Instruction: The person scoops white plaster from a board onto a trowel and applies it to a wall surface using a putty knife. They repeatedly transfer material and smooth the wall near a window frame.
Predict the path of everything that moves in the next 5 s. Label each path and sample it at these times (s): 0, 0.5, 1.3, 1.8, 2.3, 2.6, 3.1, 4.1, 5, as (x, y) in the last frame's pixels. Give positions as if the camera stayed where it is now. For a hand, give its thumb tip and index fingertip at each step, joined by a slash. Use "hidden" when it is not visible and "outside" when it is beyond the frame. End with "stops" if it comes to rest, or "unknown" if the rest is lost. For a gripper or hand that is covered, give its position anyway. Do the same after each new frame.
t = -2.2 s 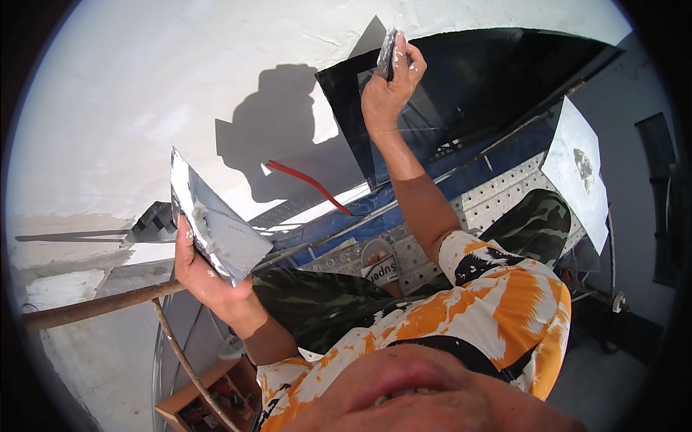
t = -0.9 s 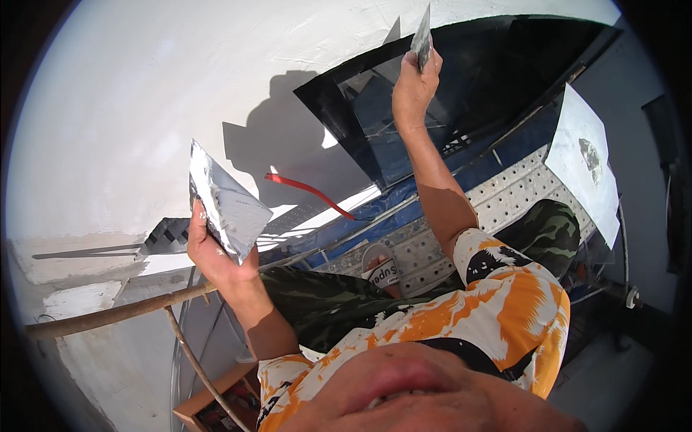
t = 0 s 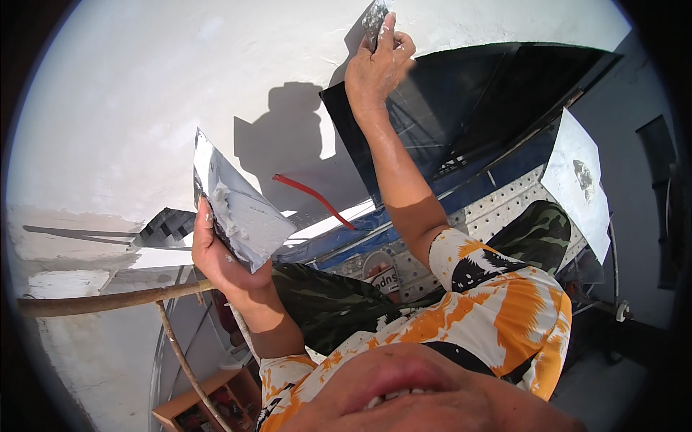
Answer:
wide metal scraper with dark grip: (236, 205) (224, 224) (265, 128) (483, 124) (360, 128) (234, 200) (227, 146) (225, 211) (262, 206)
plaster-speckled metal putty knife: (374, 22) (350, 101) (377, 140) (493, 110) (456, 148) (352, 152) (311, 169) (455, 67) (329, 35)
left hand: (196, 204)/(214, 182) (187, 221)/(201, 202) (239, 176)/(249, 139) (478, 158)/(492, 125) (356, 124)/(372, 116) (209, 184)/(223, 160) (196, 161)/(208, 137) (217, 224)/(217, 210) (248, 220)/(245, 209)
right hand: (362, 50)/(383, 21) (342, 116)/(344, 88) (396, 140)/(374, 131) (506, 110)/(488, 96) (461, 184)/(473, 140) (369, 170)/(352, 147) (326, 171)/(320, 156) (453, 69)/(452, 63) (328, 58)/(342, 22)

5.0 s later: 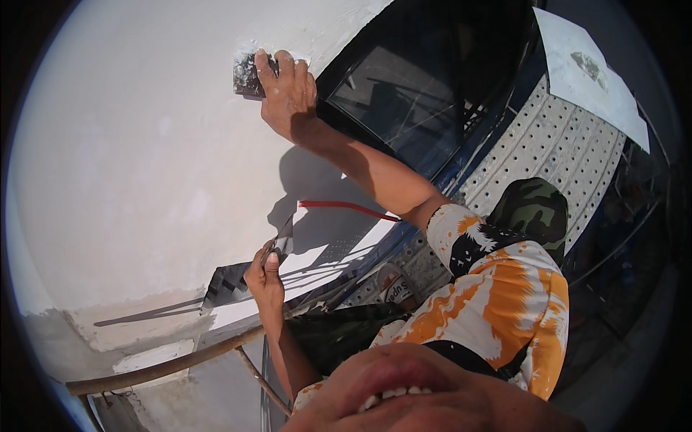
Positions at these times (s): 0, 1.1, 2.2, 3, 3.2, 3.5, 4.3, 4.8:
wide metal scraper with dark grip: (283, 235) (327, 262) (297, 285) (318, 274) (318, 271) (316, 274) (335, 265) (338, 268)
plaster-speckled metal putty knife: (262, 71) (251, 114) (331, 42) (229, 118) (227, 143) (266, 66) (213, 118) (358, 14)
left hand: (273, 252)/(272, 243) (306, 265)/(313, 262) (283, 290)/(288, 291) (303, 277)/(309, 279) (303, 275)/(310, 277) (302, 276)/(307, 272) (324, 270)/(323, 264) (329, 272)/(324, 264)
right hand: (276, 88)/(263, 56) (264, 126)/(240, 103) (312, 68)/(314, 34) (250, 124)/(222, 119) (244, 145)/(218, 147) (274, 89)/(257, 58) (239, 129)/(220, 101) (343, 39)/(337, 9)

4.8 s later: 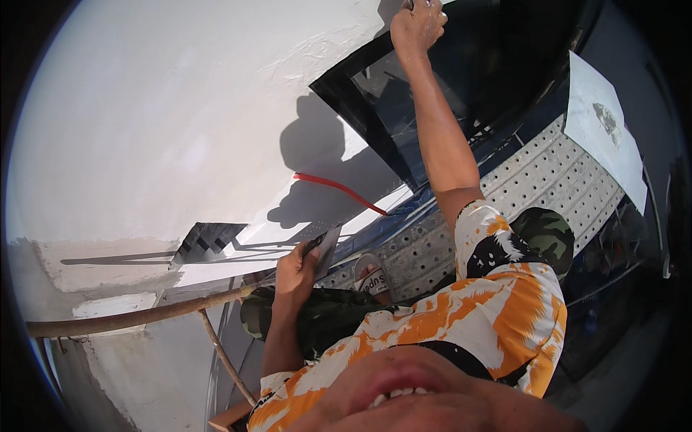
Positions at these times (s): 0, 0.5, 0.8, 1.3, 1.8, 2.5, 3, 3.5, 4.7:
wide metal scraper with dark grip: (324, 247) (299, 238) (274, 227) (296, 221) (320, 195) (287, 203) (260, 218) (247, 218) (234, 232)
plaster-speckled metal putty knife: (411, 4) (270, 128) (282, 206) (325, 170) (400, 17) (295, 81) (299, 98) (312, 75) (289, 45)
left hand: (315, 249)/(310, 240) (280, 229)/(286, 227) (258, 206)/(267, 198) (279, 213)/(276, 192) (308, 207)/(309, 192) (275, 218)/(277, 213) (247, 236)/(254, 232) (229, 240)/(237, 233) (211, 234)/(218, 218)
right hand: (388, 24)/outside (282, 136)/(265, 121) (299, 203)/(270, 202) (342, 155)/(324, 154) (397, 36)/(401, 9) (303, 98)/(295, 71) (310, 111)/(292, 98) (309, 91)/(312, 64) (289, 68)/(280, 38)

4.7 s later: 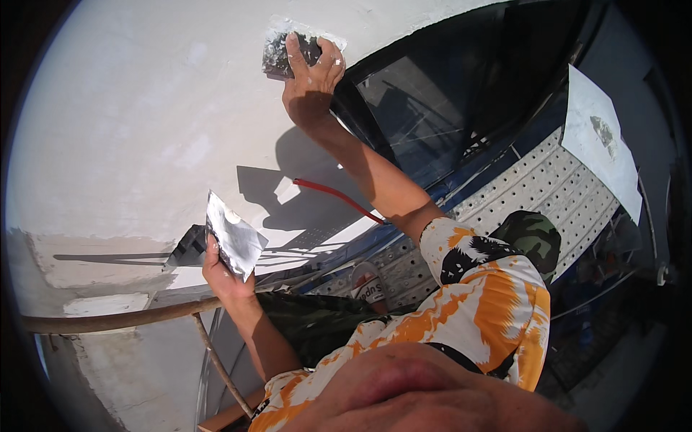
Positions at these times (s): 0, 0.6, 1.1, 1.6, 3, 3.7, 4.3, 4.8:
wide metal scraper with dark grip: (232, 235) (231, 245) (232, 236) (227, 245) (312, 186) (310, 192) (297, 199) (300, 194)
plaster-speckled metal putty knife: (297, 50) (348, 7) (240, 141) (309, 55) (451, 22) (370, 49) (412, 43) (344, 66)
left hand: (210, 237)/(216, 221) (206, 249)/(212, 233) (205, 237)/(212, 218) (202, 248)/(209, 229) (302, 199)/(305, 185) (298, 202)/(294, 192) (284, 208)/(283, 205) (286, 202)/(284, 197)
right hand: (295, 72)/(289, 41) (335, 35)/outside (255, 152)/(236, 133) (309, 80)/(308, 45) (441, 38)/(454, 19) (368, 70)/(365, 40) (411, 59)/(420, 30) (346, 84)/(336, 56)

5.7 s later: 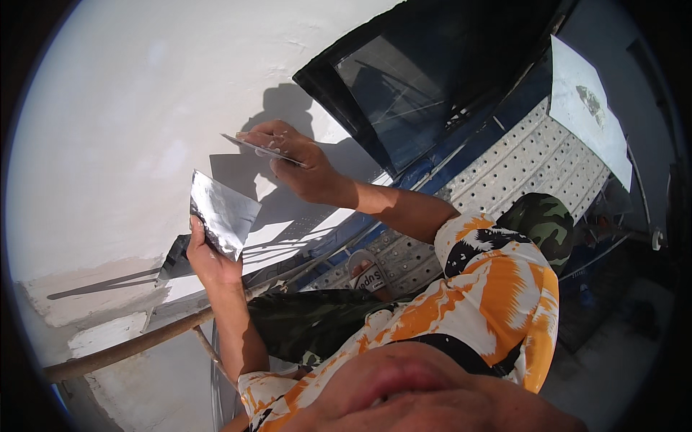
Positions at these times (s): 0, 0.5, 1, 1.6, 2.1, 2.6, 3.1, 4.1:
wide metal scraper with dark grip: (221, 214) (285, 184) (290, 189) (370, 211) (415, 175) (415, 152) (532, 118) (459, 104)
plaster-speckled metal putty knife: (265, 150) (473, 50) (617, 135) hidden hidden (598, 132) (596, 121) (526, 107)
left hand: (192, 214)/(206, 198) (263, 174)/(279, 167) (266, 171)/(287, 157) (352, 187)/(356, 184) (400, 148)/(400, 145) (400, 128)/(408, 130) (517, 96)/(523, 99) (447, 92)/(449, 85)
right hand: (269, 172)/(244, 144) (491, 69)/(478, 55) (612, 155)/(614, 146) (581, 84)/(579, 79) (577, 91)/(575, 85) (601, 137)/(602, 132) (601, 135)/(601, 120) (547, 112)/(529, 104)

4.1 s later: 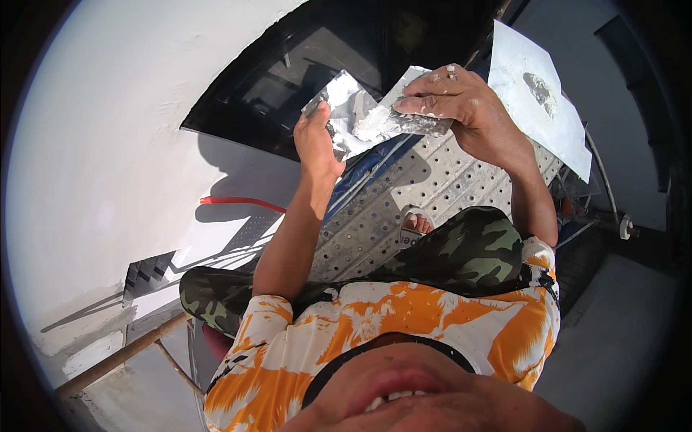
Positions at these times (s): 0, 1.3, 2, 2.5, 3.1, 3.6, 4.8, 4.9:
wide metal scraper with dark grip: (344, 112) (223, 199) (202, 200) (211, 197) (138, 264) (143, 270) (150, 267) (150, 268)
plaster-speckled metal putty knife: (405, 110) (255, 141) (245, 189) (234, 193) outside outside (247, 45) (252, 44)
left hand: (327, 103)/(334, 94) (222, 217)/(214, 202) (175, 206)/(184, 188) (188, 202)/(199, 186) (118, 272)/(121, 255) (126, 276)/(127, 261) (133, 271)/(136, 256) (133, 272)/(136, 256)
right hand: (439, 111)/(404, 107) (271, 113)/(251, 114) (281, 166)/(243, 186) (257, 182)/(235, 196) outside outside (248, 68)/(245, 34) (257, 65)/(259, 30)

